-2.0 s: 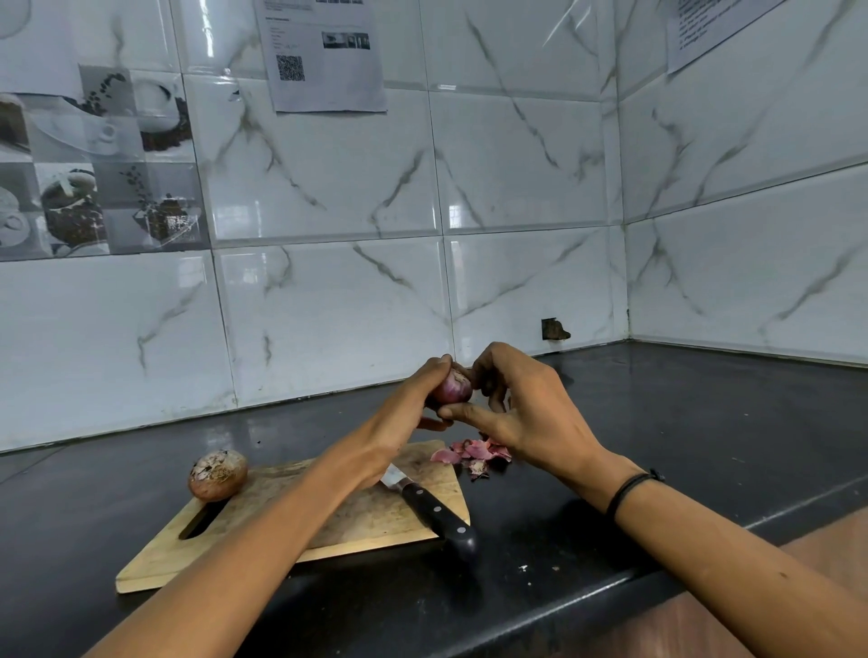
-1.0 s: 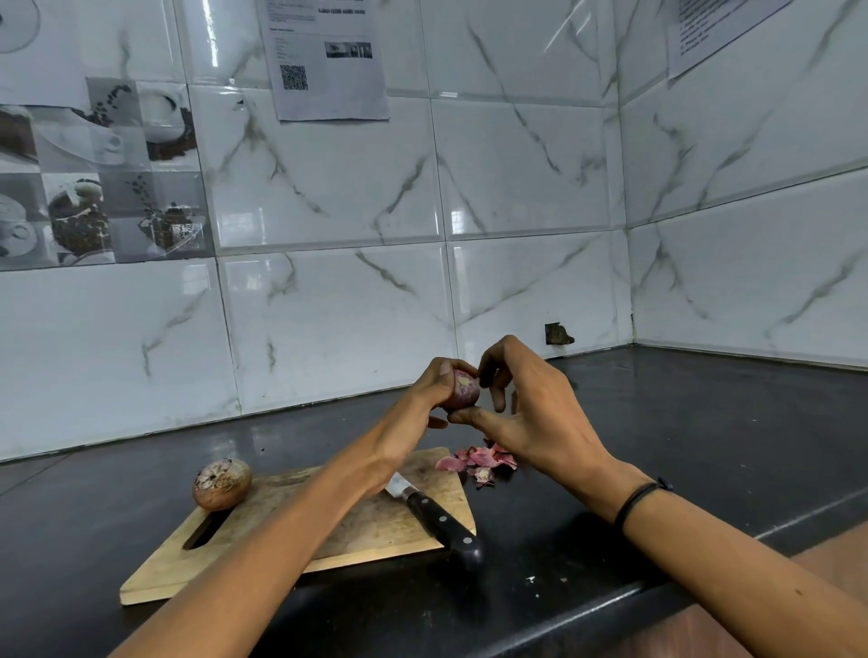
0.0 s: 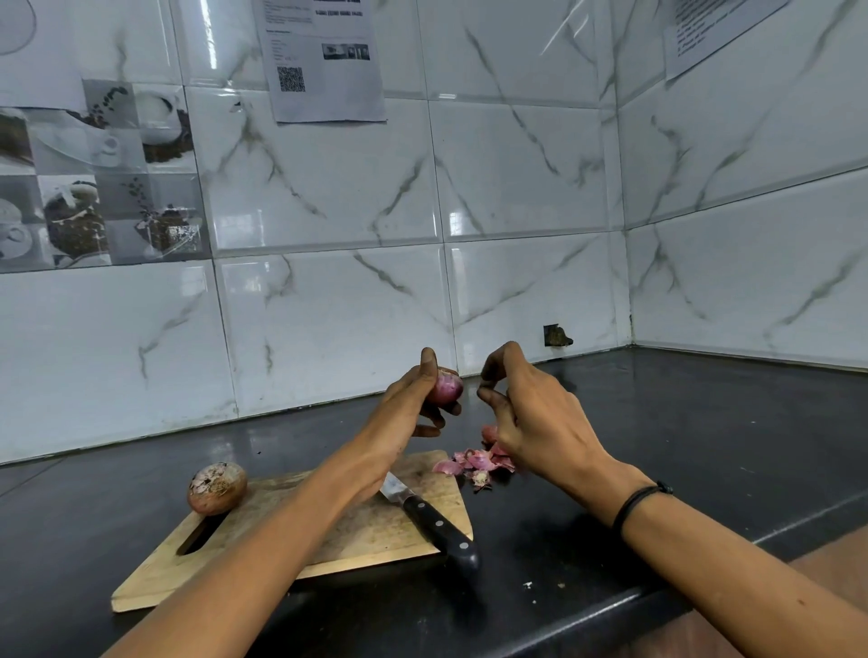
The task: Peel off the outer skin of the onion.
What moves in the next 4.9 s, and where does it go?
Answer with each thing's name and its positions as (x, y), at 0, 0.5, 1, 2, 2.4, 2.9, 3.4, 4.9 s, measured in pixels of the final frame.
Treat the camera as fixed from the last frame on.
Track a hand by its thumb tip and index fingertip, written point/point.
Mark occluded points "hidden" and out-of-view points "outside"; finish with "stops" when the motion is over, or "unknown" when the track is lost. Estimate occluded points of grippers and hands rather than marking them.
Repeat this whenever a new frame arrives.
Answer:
small red onion: (445, 388) (444, 397) (449, 402) (444, 414) (432, 398) (436, 395) (451, 402) (444, 398)
left hand: (430, 348)/(462, 384) (443, 356)/(473, 389) (453, 359)/(486, 406) (457, 363)/(452, 419) (428, 350)/(449, 410) (441, 361)/(464, 394) (437, 352)/(474, 402) (433, 348)/(466, 406)
right hand: (488, 394)/(489, 374) (432, 424)/(460, 387) (438, 425)/(462, 390) (454, 406)/(459, 408) (458, 401)/(468, 410) (434, 419)/(453, 389) (444, 421)/(465, 379) (467, 391)/(469, 390)

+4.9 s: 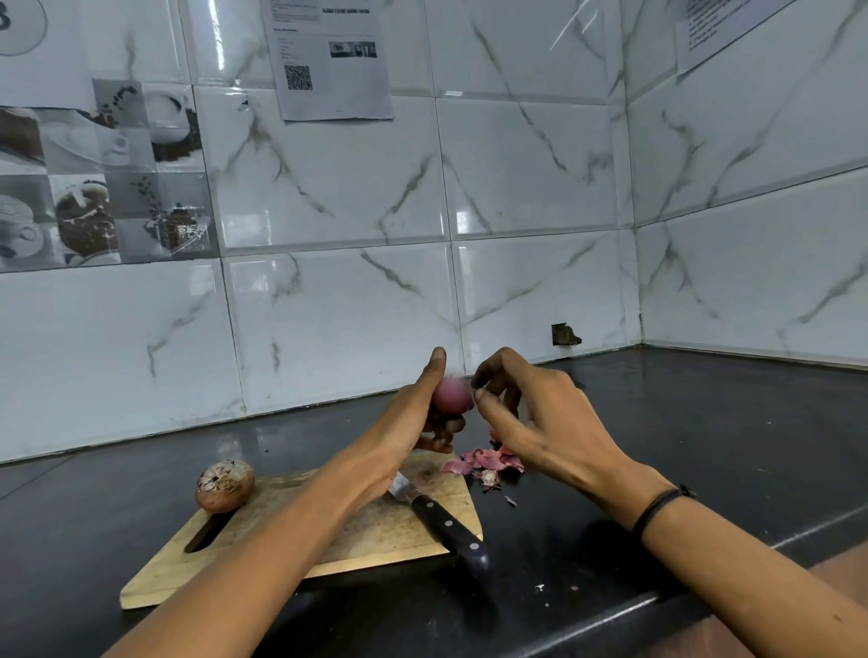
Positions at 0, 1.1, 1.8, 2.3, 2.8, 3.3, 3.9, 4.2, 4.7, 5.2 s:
left hand: (441, 345)/(475, 405) (458, 359)/(474, 412) (454, 362)/(484, 392) (454, 359)/(478, 381) (453, 365)/(479, 395) (450, 362)/(476, 390) (450, 363)/(476, 379) (456, 361)/(477, 389) (452, 360)/(471, 372) (456, 360)/(480, 388)
right hand: (476, 389)/(478, 388) (450, 424)/(473, 383) (452, 423)/(475, 376) (451, 418)/(481, 372) (451, 425)/(474, 382) (455, 419)/(478, 369) (454, 415)/(482, 364) (460, 417)/(478, 372) (446, 412)/(477, 408) (450, 416)/(468, 408)

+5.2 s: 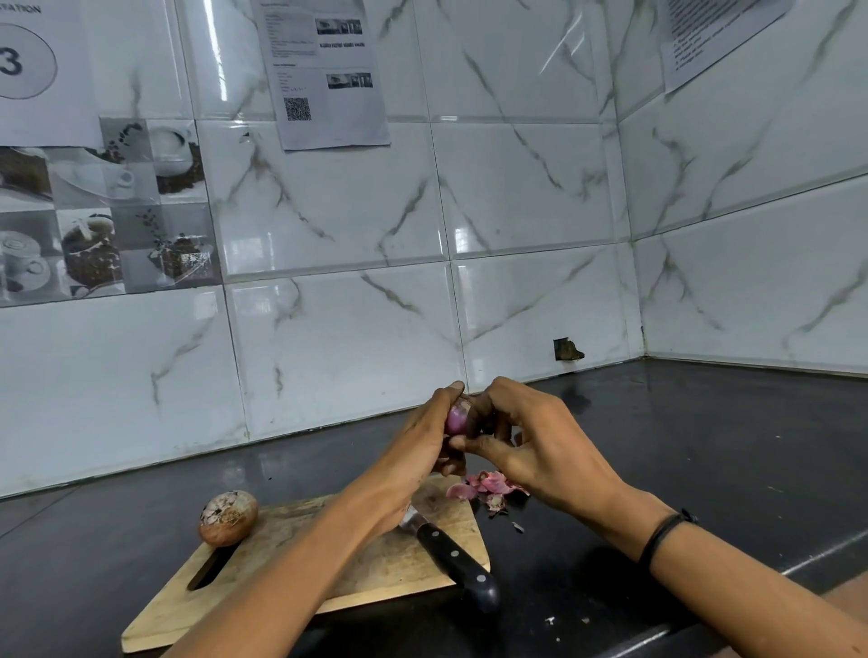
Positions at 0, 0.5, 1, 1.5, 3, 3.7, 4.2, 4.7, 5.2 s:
small red onion: (461, 417) (465, 416) (465, 420) (450, 422) (438, 425) (455, 427) (457, 429) (441, 422) (447, 434)
left hand: (458, 384)/(482, 410) (454, 388)/(476, 399) (459, 377)/(477, 430) (452, 375)/(457, 433) (436, 387)/(451, 437) (452, 379)/(474, 435) (452, 383)/(464, 446) (443, 387)/(457, 429) (449, 391)/(471, 446)
right hand: (453, 441)/(471, 433) (451, 444)/(477, 402) (454, 436)/(480, 406) (462, 423)/(480, 389) (506, 446)/(486, 440) (455, 444)/(471, 412) (455, 447)/(467, 412) (501, 416)/(506, 435) (474, 428)/(471, 425)

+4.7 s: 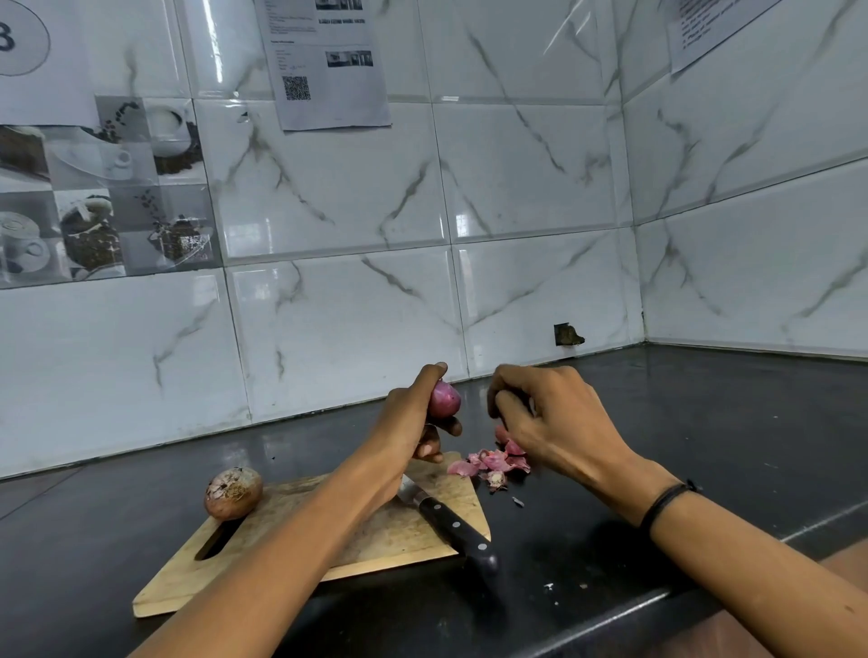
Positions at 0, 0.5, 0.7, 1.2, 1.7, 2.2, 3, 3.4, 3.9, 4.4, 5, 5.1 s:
small red onion: (442, 400) (448, 412) (453, 413) (458, 408) (458, 413) (455, 408) (452, 408) (446, 423) (445, 413) (445, 399) (456, 399) (455, 399)
left hand: (445, 366)/(458, 408) (450, 370)/(472, 424) (456, 368)/(469, 425) (453, 371)/(473, 427) (455, 382)/(467, 430) (448, 371)/(465, 429) (446, 371)/(461, 428) (445, 384)/(458, 434) (441, 380)/(454, 424) (447, 351)/(468, 407) (454, 365)/(480, 422) (455, 361)/(476, 421)
right hand: (502, 394)/(506, 413) (475, 406)/(472, 403) (452, 420)/(464, 382) (450, 433)/(465, 378) (452, 436)/(463, 379) (447, 433)/(471, 368) (448, 429)/(469, 383) (461, 415)/(456, 410) (451, 444)/(468, 413) (443, 429)/(454, 394) (476, 392)/(471, 386) (475, 393)/(468, 383)

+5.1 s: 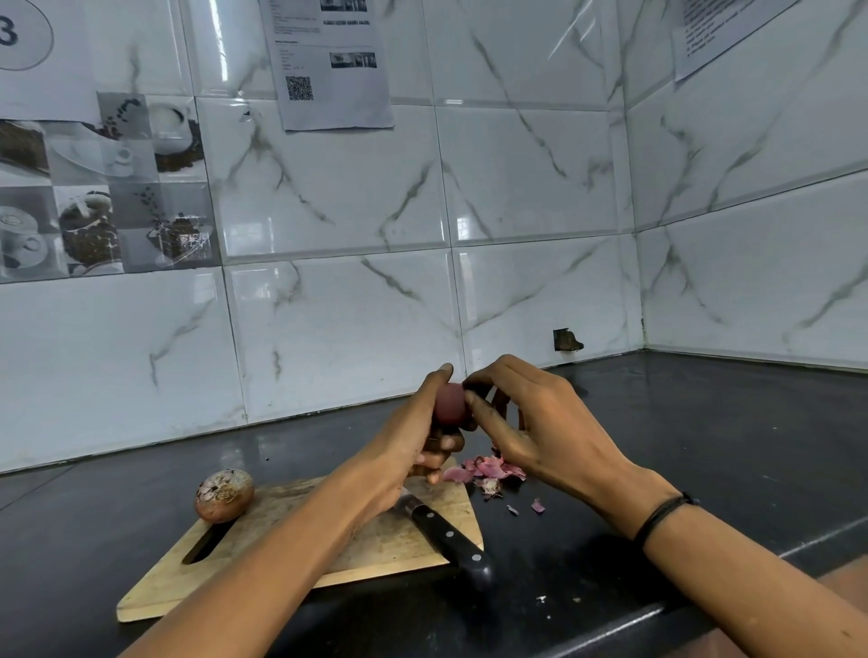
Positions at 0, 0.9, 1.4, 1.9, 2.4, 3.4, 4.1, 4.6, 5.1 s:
left hand: (451, 366)/(471, 427) (452, 378)/(459, 430) (445, 372)/(462, 433) (454, 374)/(460, 438) (446, 376)/(461, 434) (451, 378)/(440, 430) (454, 376)/(452, 424) (459, 384)/(460, 428) (454, 370)/(463, 415)
right hand: (471, 399)/(464, 388) (458, 403)/(458, 398) (477, 393)/(465, 392) (472, 396)/(484, 387) (494, 395)/(479, 393) (461, 406)/(452, 395) (459, 408)/(456, 394) (463, 406)/(466, 407) (467, 398)/(467, 389)

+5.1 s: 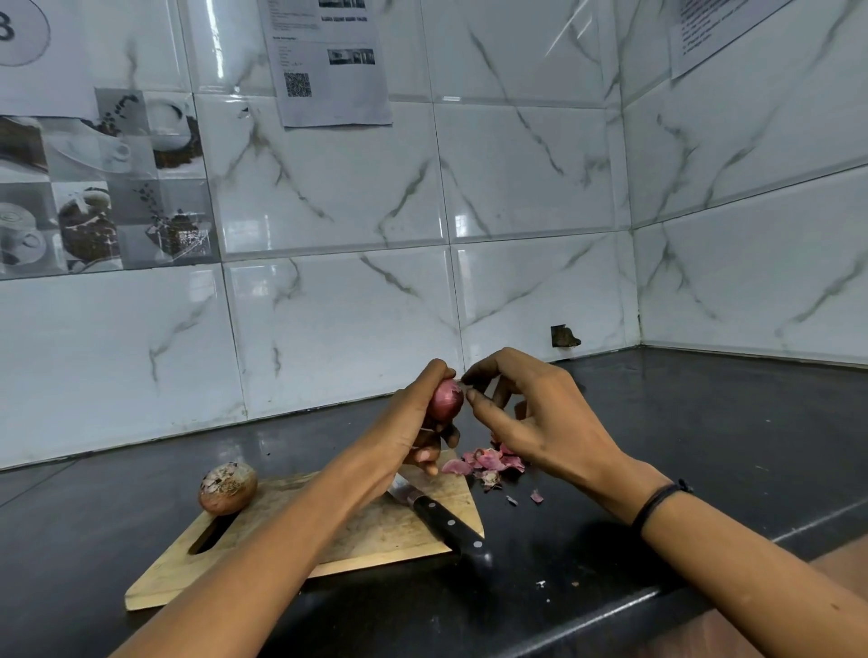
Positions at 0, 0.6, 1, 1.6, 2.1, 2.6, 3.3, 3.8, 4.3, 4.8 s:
small red onion: (445, 400) (452, 402) (459, 403) (455, 404) (465, 404) (448, 395) (456, 402) (473, 380) (474, 384) (472, 389)
left hand: (454, 364)/(463, 408) (466, 368)/(466, 411) (472, 369)/(473, 407) (465, 370)/(466, 411) (479, 375)/(463, 398) (446, 373)/(463, 395) (470, 371)/(475, 399) (490, 370)/(486, 371) (492, 411)/(482, 361) (495, 410)/(487, 373)
right hand: (468, 391)/(467, 382) (472, 378)/(472, 389) (491, 370)/(489, 382) (474, 386)/(474, 393) (485, 403)/(486, 401) (491, 406)/(477, 402) (458, 410)/(462, 365) (473, 402)/(481, 361) (467, 406)/(491, 360) (474, 411)/(488, 371)

